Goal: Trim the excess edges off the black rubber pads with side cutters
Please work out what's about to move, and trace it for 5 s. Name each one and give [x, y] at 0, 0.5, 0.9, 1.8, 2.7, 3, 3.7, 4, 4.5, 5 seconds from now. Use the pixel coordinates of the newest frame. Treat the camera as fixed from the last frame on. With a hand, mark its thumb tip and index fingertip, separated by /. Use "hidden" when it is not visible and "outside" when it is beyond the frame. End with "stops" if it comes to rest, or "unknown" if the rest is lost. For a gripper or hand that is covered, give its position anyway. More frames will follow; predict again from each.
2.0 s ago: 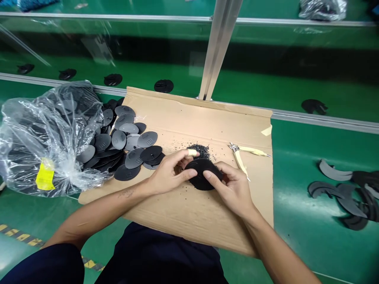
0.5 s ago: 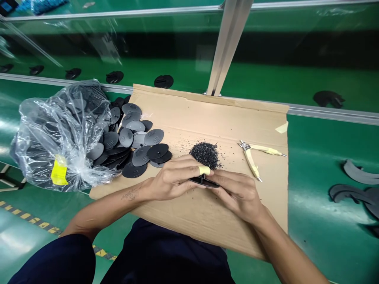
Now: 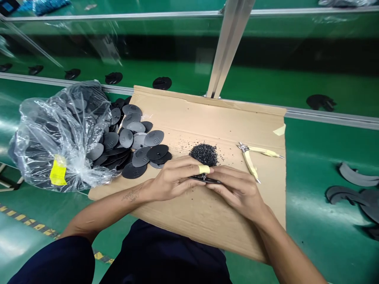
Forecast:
yellow-handled side cutters: [250, 153] [241, 153] [221, 175] [221, 177] [223, 167] [226, 172] [227, 174] stops
black oval rubber pad: [205, 179] [197, 170] [194, 172] [195, 175] [194, 162] [199, 169] [202, 173] stops
left hand: [206, 182]/[217, 169] [204, 176]/[203, 166] [204, 177]/[205, 167] [204, 178]/[204, 170] [197, 164]/[199, 156] [201, 172]/[201, 164] [191, 166]/[206, 164] [195, 168]/[207, 167] [196, 171]/[209, 168] [202, 178]/[209, 167]
right hand: [209, 182]/[203, 173] [239, 158]/[239, 148] [215, 180]/[213, 163] [217, 180]/[213, 168] [215, 171]/[217, 159] [213, 171]/[214, 162] [221, 171]/[217, 162] [222, 169]/[219, 161] [222, 171]/[216, 164] [223, 172]/[217, 166]

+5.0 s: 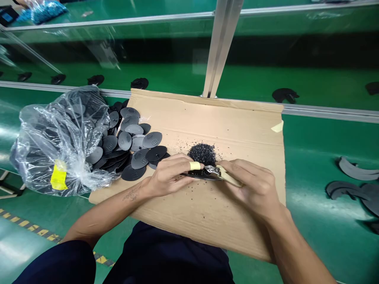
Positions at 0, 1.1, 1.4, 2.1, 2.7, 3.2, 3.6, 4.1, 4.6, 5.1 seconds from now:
yellow-handled side cutters: [223, 174] [246, 153] stops
black oval rubber pad: [200, 174] [202, 176] [201, 169] [187, 90] [171, 86] stops
black crescent rubber piece: [285, 95] [285, 95] [285, 95] [285, 95] [292, 96] [249, 148] [237, 162] [223, 167] [219, 175] [214, 175]
black oval rubber pad: [130, 114] [130, 114] [130, 114] [130, 114] [130, 114] [130, 114] [132, 114] [177, 126] [213, 164] [211, 168]
left hand: [200, 177]/[206, 167] [202, 179]/[207, 167] [205, 163]/[201, 164] [195, 88]/[191, 91] [283, 98]/[284, 104] [253, 141]/[246, 137] [140, 106]/[139, 104] [170, 127]/[169, 115] [201, 161]/[208, 147] [200, 164]/[212, 149]
right hand: [221, 171]/[214, 165] [214, 173]/[210, 171] [225, 167]/[216, 166] [218, 168]/[220, 169] [219, 168]/[221, 173] [250, 149]/[235, 133] [236, 154]/[228, 151] [223, 164]/[221, 158] [216, 168]/[216, 165] [212, 166]/[212, 168]

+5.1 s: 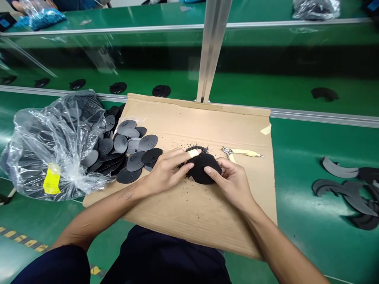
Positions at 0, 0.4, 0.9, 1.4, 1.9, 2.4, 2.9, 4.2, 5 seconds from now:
yellow-handled side cutters: [235, 154] [235, 154] [235, 154] [235, 154] [235, 154] [235, 154] [225, 154] [213, 174] [212, 177]
black crescent rubber piece: [205, 174] [205, 173] [203, 172] [197, 179] [197, 180] [199, 178] [185, 163] [184, 167] [184, 170]
black oval rubber pad: [204, 168] [204, 168] [203, 169] [199, 181] [198, 183] [199, 181] [187, 166] [185, 171] [185, 173]
left hand: [193, 163]/[203, 150] [193, 164]/[204, 150] [196, 165]/[200, 147] [201, 182]/[206, 169] [200, 184]/[204, 170] [200, 181]/[209, 167] [193, 169]/[193, 156] [192, 174]/[193, 165] [194, 176]/[195, 167]
right hand: [204, 166]/[204, 168] [203, 165]/[205, 168] [204, 168]/[205, 172] [202, 178]/[195, 174] [202, 180]/[194, 174] [201, 180]/[194, 173] [221, 160]/[222, 150] [203, 176]/[202, 161] [204, 176]/[202, 168]

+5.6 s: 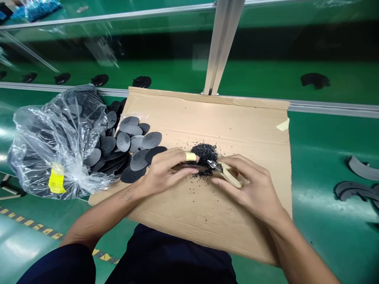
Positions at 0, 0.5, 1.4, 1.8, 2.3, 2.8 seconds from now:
yellow-handled side cutters: [225, 170] [235, 185] [228, 177] [228, 177] [228, 178] [224, 173]
black crescent rubber piece: [194, 165] [202, 172] [205, 175] [206, 176] stops
black oval rubber pad: [194, 166] [202, 176] [205, 178] [206, 179] stops
left hand: [200, 172]/[199, 161] [188, 165]/[205, 164] [193, 171]/[207, 167] stops
right hand: [213, 175]/[215, 163] [220, 182]/[216, 173] [226, 169]/[219, 163] [226, 169]/[220, 164] [227, 169]/[221, 167] [225, 168]/[218, 164]

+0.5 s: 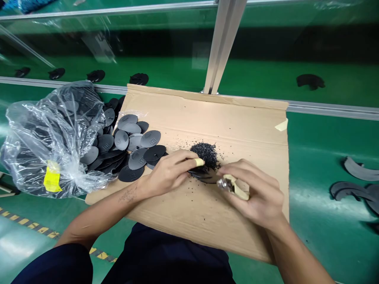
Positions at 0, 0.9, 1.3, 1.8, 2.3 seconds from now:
yellow-handled side cutters: [235, 185] [228, 177] [227, 176] [228, 178] [223, 173]
left hand: [187, 164]/[204, 164] [192, 171]/[207, 166] stops
right hand: [219, 181]/[216, 173] [225, 169]/[219, 163] [225, 169]/[220, 164] [226, 169]/[221, 167] [225, 168]/[217, 164]

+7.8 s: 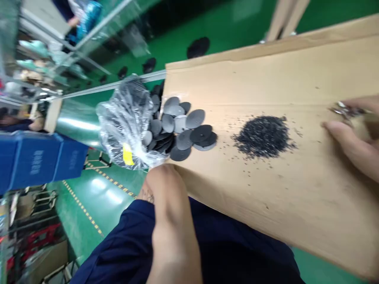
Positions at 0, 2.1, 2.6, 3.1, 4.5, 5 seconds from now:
yellow-handled side cutters: hidden hidden hidden [349, 108] outside outside

